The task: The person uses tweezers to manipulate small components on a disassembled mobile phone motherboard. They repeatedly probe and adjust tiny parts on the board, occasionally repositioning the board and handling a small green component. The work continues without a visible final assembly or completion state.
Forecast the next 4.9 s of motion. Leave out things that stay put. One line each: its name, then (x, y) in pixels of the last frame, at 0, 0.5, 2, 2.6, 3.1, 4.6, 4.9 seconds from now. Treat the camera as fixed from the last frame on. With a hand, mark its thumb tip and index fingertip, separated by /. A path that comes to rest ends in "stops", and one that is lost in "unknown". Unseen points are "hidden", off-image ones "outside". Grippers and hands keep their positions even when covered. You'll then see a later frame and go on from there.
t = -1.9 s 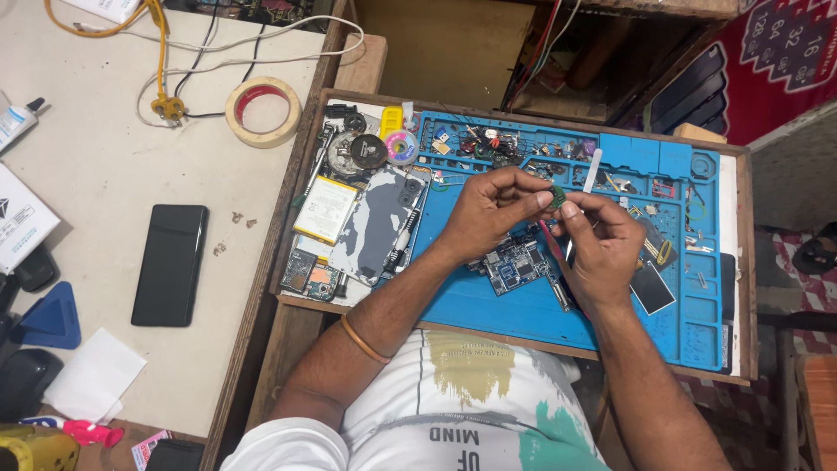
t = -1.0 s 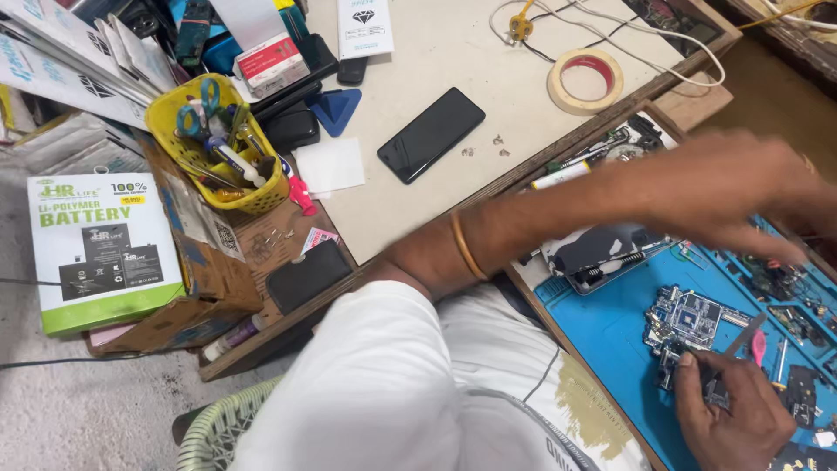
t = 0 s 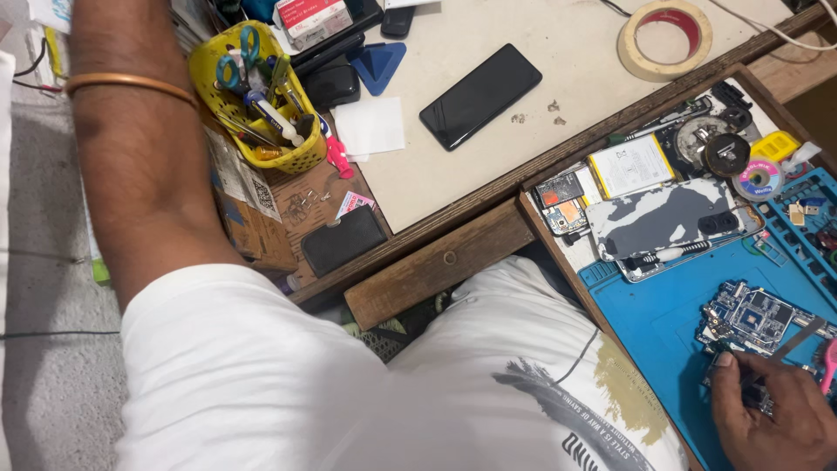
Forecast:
metal tweezers: (791, 345) (796, 352) hidden hidden hidden outside outside
left hand: (361, 66)/(353, 36) (355, 45)/(352, 13) outside outside outside outside outside
right hand: (728, 366)/(745, 362) (732, 372)/(748, 369) (743, 383)/(754, 381) (769, 390)/(782, 387) (792, 394)/(807, 389) outside outside

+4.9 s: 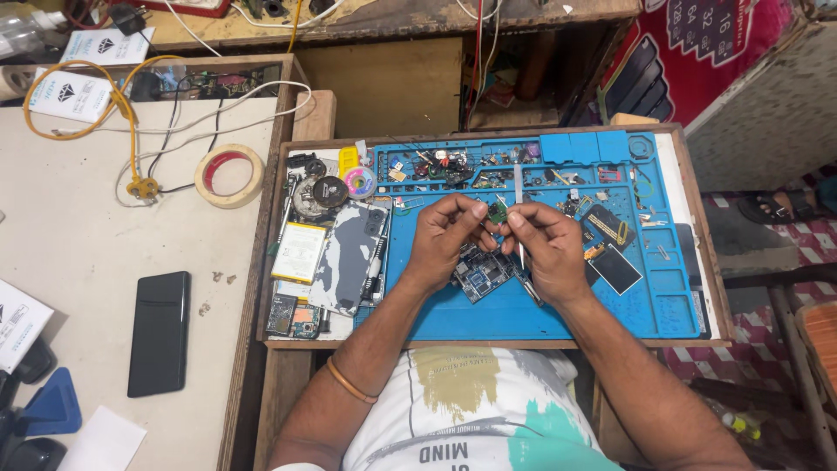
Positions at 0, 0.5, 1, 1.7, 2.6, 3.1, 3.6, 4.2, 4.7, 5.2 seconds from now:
small green circuit board: (497, 212) (495, 219) (496, 227) (496, 224) (451, 179) (423, 181) (444, 181) (478, 206) (478, 206) (481, 217)
metal tweezers: (519, 203) (513, 205) (505, 207) (506, 205) (513, 200) (513, 237) (512, 275) (547, 247) (539, 251) (525, 253)
left hand: (478, 209)/(486, 216) (481, 223)/(493, 202) (486, 223)/(505, 215) (486, 227)/(505, 214) (436, 182)/(455, 167) (400, 174)/(424, 167) (430, 184)/(438, 163) (467, 214)/(479, 191) (466, 214)/(472, 194) (473, 223)/(482, 203)
right hand: (516, 219)/(505, 216) (508, 222)/(499, 221) (505, 227)/(497, 227) (507, 229)/(497, 223) (512, 219)/(508, 194) (452, 299)/(449, 292) (466, 274)/(460, 263) (507, 232)/(504, 219) (502, 229)/(497, 215) (484, 232)/(489, 214)

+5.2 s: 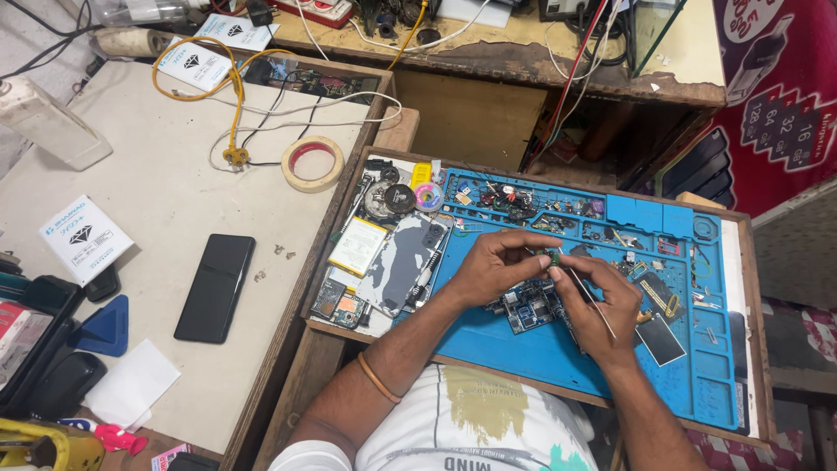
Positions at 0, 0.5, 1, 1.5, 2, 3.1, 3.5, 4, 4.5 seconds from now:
small green circuit board: (553, 258) (556, 260) (556, 264) (558, 265) (541, 232) (557, 270) (558, 279) (556, 284) (526, 234)
metal tweezers: (591, 302) (588, 301) (590, 308) (589, 313) (587, 307) (617, 306) (617, 305) (617, 307) (604, 289)
left hand: (544, 261)/(557, 245) (543, 262)/(554, 252) (547, 273)/(554, 256) (552, 278)/(561, 257) (539, 246)/(540, 222) (552, 286)/(564, 261) (550, 292)/(562, 271) (550, 298)/(560, 276) (532, 246)/(526, 225)
right hand: (554, 273)/(562, 257) (554, 274)/(563, 258) (558, 274)/(562, 264) (559, 277)/(566, 262) (561, 275)/(567, 256) (572, 272)/(565, 271) (569, 281)/(566, 283) (567, 282)/(566, 283) (571, 276)/(568, 249)

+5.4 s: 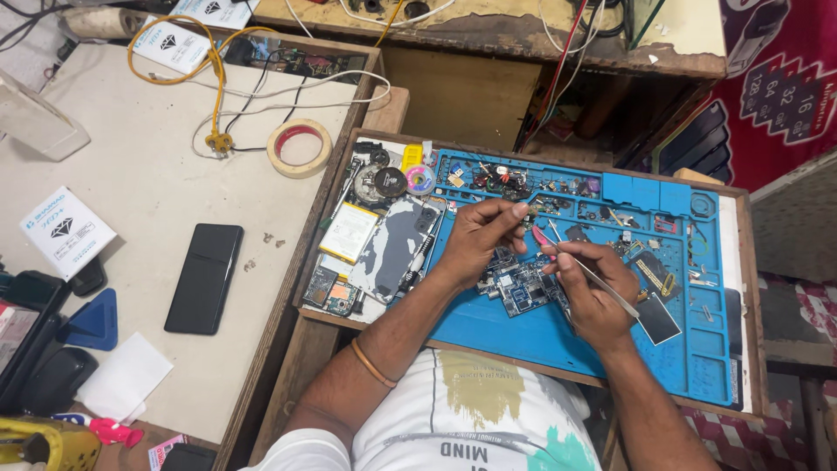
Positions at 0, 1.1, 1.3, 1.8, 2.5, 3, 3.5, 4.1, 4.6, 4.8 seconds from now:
small green circuit board: (530, 209) (538, 223) (538, 224) (531, 231) (529, 226) (508, 193) (508, 187) (496, 192) (498, 199) (496, 206)
metal tweezers: (602, 285) (603, 278) (604, 279) (603, 261) (583, 286) (601, 277) (601, 277) (538, 302) (540, 301) (551, 275)
blue phone motherboard: (526, 289) (526, 289) (526, 289) (526, 289) (526, 289) (526, 289) (526, 289) (526, 289) (514, 302) (526, 287)
left hand: (518, 210)/(525, 222) (528, 228)/(534, 225) (529, 230)/(535, 228) (531, 237)/(537, 235) (527, 231)/(529, 229) (499, 199)/(511, 190) (497, 197)/(501, 180) (494, 203)/(498, 185) (498, 209)/(501, 189) (501, 213)/(505, 198)
right hand: (565, 257)/(564, 246) (560, 253)/(562, 243) (562, 254)/(563, 242) (564, 249)/(560, 241) (551, 256)/(554, 245) (561, 256)/(559, 243) (581, 250)/(572, 234) (510, 336)/(508, 265) (522, 329)/(513, 267) (525, 319)/(532, 250)

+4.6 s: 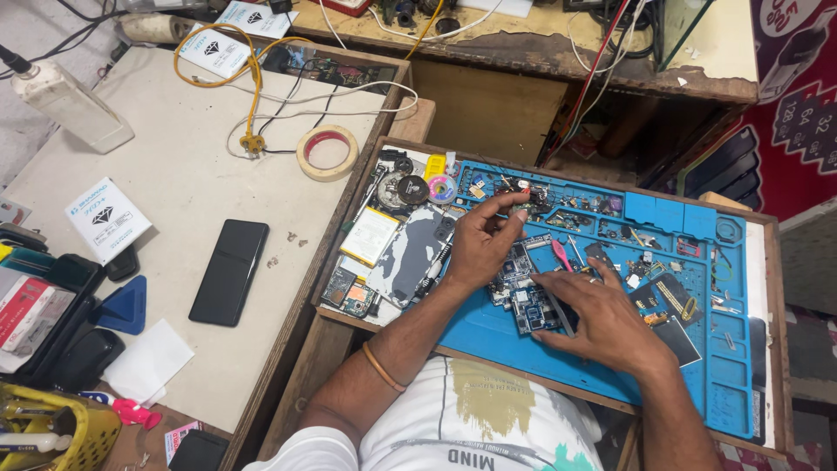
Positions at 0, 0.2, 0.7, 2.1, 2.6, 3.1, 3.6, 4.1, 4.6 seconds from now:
metal tweezers: (560, 311) (573, 285) (594, 259) (588, 284) (594, 287) (604, 283) (613, 275) (591, 297) (602, 288)
blue phone motherboard: (535, 309) (549, 294) (569, 261) (528, 231) (523, 245) (535, 250) (555, 244) (525, 229) (533, 242)
left hand: (523, 216)/(527, 197) (526, 221)/(530, 206) (540, 254)/(583, 224) (503, 241)/(548, 187) (514, 259)/(558, 199) (530, 276)/(563, 214) (538, 262)/(574, 211) (507, 199)/(546, 184) (526, 208)/(565, 210)
right hand: (540, 339)/(535, 276) (545, 328)/(556, 259) (547, 294)/(590, 237) (557, 271)/(565, 245) (562, 268)/(573, 252) (580, 260)/(590, 244) (589, 256)/(600, 236) (569, 276)/(569, 255) (577, 273)/(574, 255)

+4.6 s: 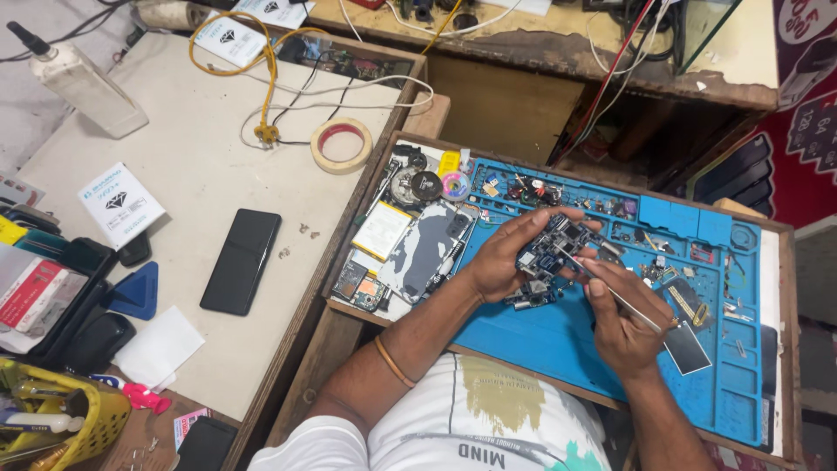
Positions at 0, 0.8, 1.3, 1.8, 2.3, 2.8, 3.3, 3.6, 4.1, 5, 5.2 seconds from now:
metal tweezers: (617, 296) (602, 298) (585, 316) (679, 264) (666, 286) (656, 270) (644, 267) (632, 275) stops
blue phone motherboard: (553, 247) (554, 254) (544, 240) (555, 234) (568, 247) (560, 248) (540, 246) (537, 242) (542, 239) (549, 234) (549, 237)
left hand: (542, 210)/(582, 214) (547, 216)/(578, 222) (535, 206)/(564, 204) (548, 222)/(565, 196) (558, 241)/(572, 238) (542, 218)/(580, 215) (524, 205)/(569, 212) (522, 201)/(569, 210) (503, 219)/(570, 201) (510, 240)/(569, 191) (517, 244)/(572, 192)
right hand: (593, 279)/(590, 260) (581, 278)/(582, 260) (559, 290)/(558, 273) (656, 261)/(665, 236) (652, 257)/(638, 259) (640, 254)/(629, 244) (608, 268)/(622, 247) (601, 271)/(613, 252) (604, 269)/(616, 253) (606, 264)/(614, 250) (606, 262)/(615, 250)

